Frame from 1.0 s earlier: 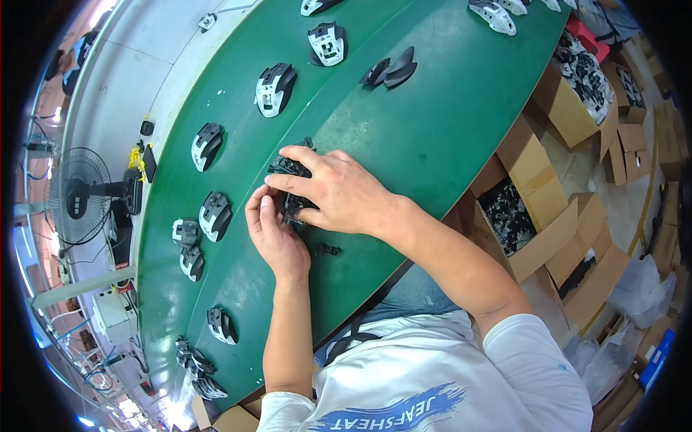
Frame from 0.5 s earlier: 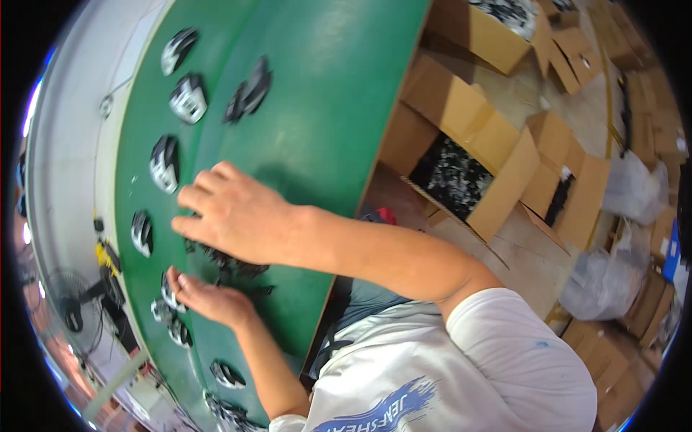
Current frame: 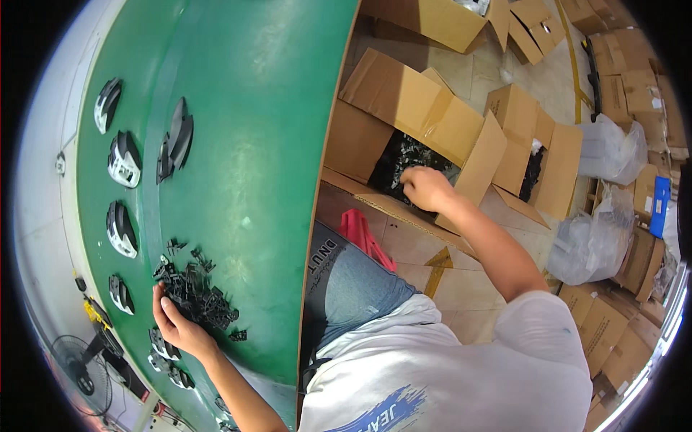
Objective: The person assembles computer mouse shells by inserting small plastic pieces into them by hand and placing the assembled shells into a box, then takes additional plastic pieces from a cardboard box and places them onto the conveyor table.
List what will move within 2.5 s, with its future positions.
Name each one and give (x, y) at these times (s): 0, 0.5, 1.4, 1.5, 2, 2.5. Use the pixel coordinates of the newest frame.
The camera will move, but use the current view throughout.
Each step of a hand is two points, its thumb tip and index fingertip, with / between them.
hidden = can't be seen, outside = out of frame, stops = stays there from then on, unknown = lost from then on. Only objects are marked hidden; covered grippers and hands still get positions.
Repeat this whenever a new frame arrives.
left hand: (161, 300)/(156, 285) (166, 314)/(167, 304) (170, 306)/(169, 295) (168, 305)/(167, 294) (166, 298)/(166, 288) (166, 279)/(167, 270)
right hand: (406, 186)/(405, 181) (383, 170)/(396, 151) (403, 194)/(413, 165) (394, 195)/(402, 166) (394, 177)/(398, 163) (437, 175)/(438, 166)

